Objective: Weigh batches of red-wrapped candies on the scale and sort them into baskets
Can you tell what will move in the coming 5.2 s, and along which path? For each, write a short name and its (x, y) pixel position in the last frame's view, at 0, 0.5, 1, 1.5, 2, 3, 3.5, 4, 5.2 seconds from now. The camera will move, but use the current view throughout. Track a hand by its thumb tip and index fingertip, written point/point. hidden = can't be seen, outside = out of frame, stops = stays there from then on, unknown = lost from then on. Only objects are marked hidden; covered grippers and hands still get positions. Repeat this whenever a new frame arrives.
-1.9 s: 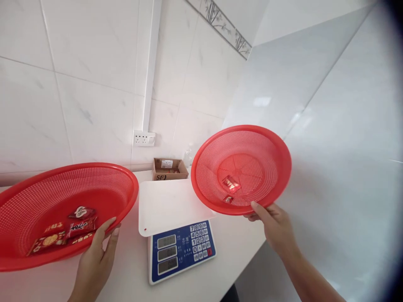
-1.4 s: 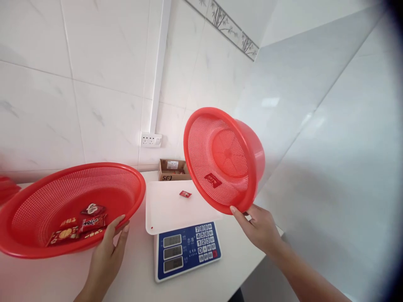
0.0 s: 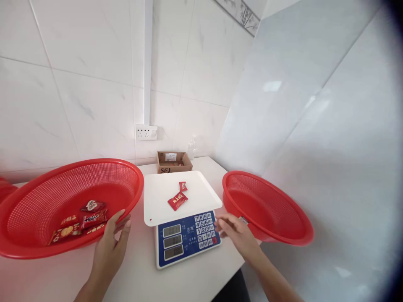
red candy packet with yellow print: (178, 200) (173, 188) (192, 183) (173, 214) (170, 200) (171, 197) stops
pink and red candy packet: hidden hidden hidden hidden hidden hidden hidden (256, 185) (190, 203)
left hand: (130, 222)/(124, 213) (134, 227)/(137, 220) (136, 229)/(139, 225) (174, 213)/(175, 206) (171, 195)/(169, 192) unknown
right hand: (220, 217)/(214, 216) (178, 192)/(171, 188) (192, 185)/(190, 184) (171, 218)/(162, 204) (234, 183)/(226, 179) (254, 221)/(249, 199) (258, 200)/(256, 194) (254, 185)/(252, 177) (188, 209)/(179, 200)

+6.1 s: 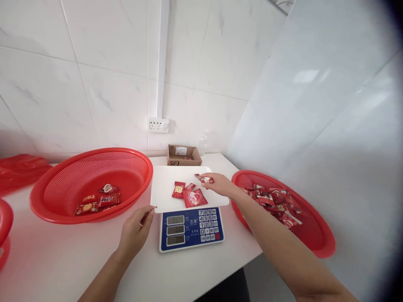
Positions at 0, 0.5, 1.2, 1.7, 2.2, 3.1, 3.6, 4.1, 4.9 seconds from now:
pink and red candy packet: (195, 198) (195, 198) (195, 198) (183, 194) (191, 195) stops
red and white candy packet: (205, 179) (205, 174) (190, 179) stops
dark red candy packet: hidden (208, 183) (200, 187) hidden hidden (201, 185) stops
left hand: (152, 213)/(154, 210) (153, 213)/(155, 210) (154, 213)/(155, 210) (154, 213)/(155, 210) (154, 213)/(155, 210) (137, 206)/(141, 212) (138, 205)/(143, 204) (139, 204)/(143, 205) (141, 207)/(145, 207)
right hand: (202, 183)/(198, 178) (201, 178)/(201, 170) (194, 193)/(192, 180) (180, 196)/(179, 183) (190, 202)/(186, 176) (248, 203)/(244, 193) unknown

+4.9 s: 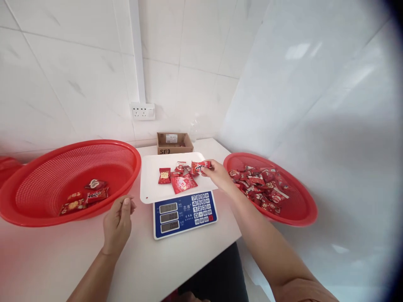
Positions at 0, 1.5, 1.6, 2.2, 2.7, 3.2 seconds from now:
red candy packet with dark lettering: (200, 167) (175, 164) stops
right hand: (202, 167)/(202, 165) (161, 184)/(158, 177) (162, 188)/(159, 180) (246, 195)/(243, 188) (246, 196)/(245, 195) (245, 195)/(245, 194)

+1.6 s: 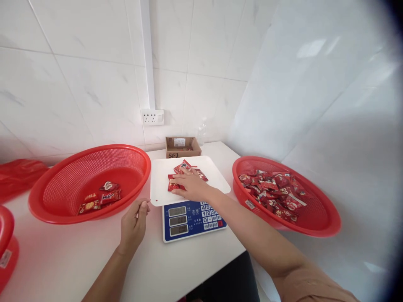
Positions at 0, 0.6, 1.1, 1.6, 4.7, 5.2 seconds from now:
left hand: (145, 203)/(149, 203) (144, 204)/(149, 203) (145, 203)/(149, 202) (146, 202)/(150, 201) (58, 226)/(65, 199) (84, 236)/(87, 218)
right hand: (171, 191)/(168, 184) (257, 200)/(254, 193) (257, 202)/(256, 201) (256, 201)/(256, 199) unknown

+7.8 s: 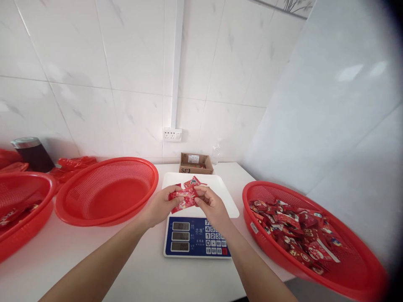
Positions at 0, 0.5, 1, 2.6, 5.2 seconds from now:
red candy packet with yellow print: (174, 191) (144, 191) (116, 190) stops
pink and red candy packet: (184, 199) (156, 202) (129, 205) stops
dark red candy packet: hidden (205, 193) (179, 196) (131, 184) (131, 184)
red candy packet with dark lettering: (193, 182) (193, 182) (193, 182) (175, 191) (132, 194)
left hand: (184, 195)/(183, 192) (150, 188)/(148, 174) (180, 194)/(180, 186) (173, 185)/(183, 187) (152, 220)/(152, 216)
right hand: (196, 197)/(194, 188) (208, 198)/(202, 190) (185, 202)/(184, 186) (170, 190)/(169, 181) (254, 195)/(255, 184)

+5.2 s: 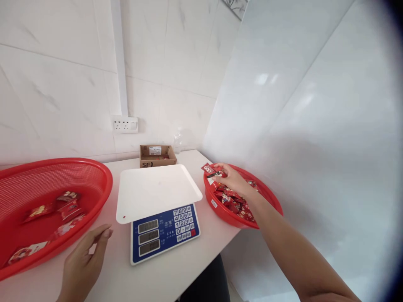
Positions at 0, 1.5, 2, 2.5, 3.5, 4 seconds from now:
slim red candy packet with white lettering: (210, 169) (144, 187) stops
red, white and yellow snack packet: (220, 172) (162, 193) stops
left hand: (108, 235)/(107, 230) (107, 231)/(109, 226) (109, 231)/(111, 226) (111, 231)/(112, 227) (114, 233)/(115, 227) (115, 234)/(116, 229)

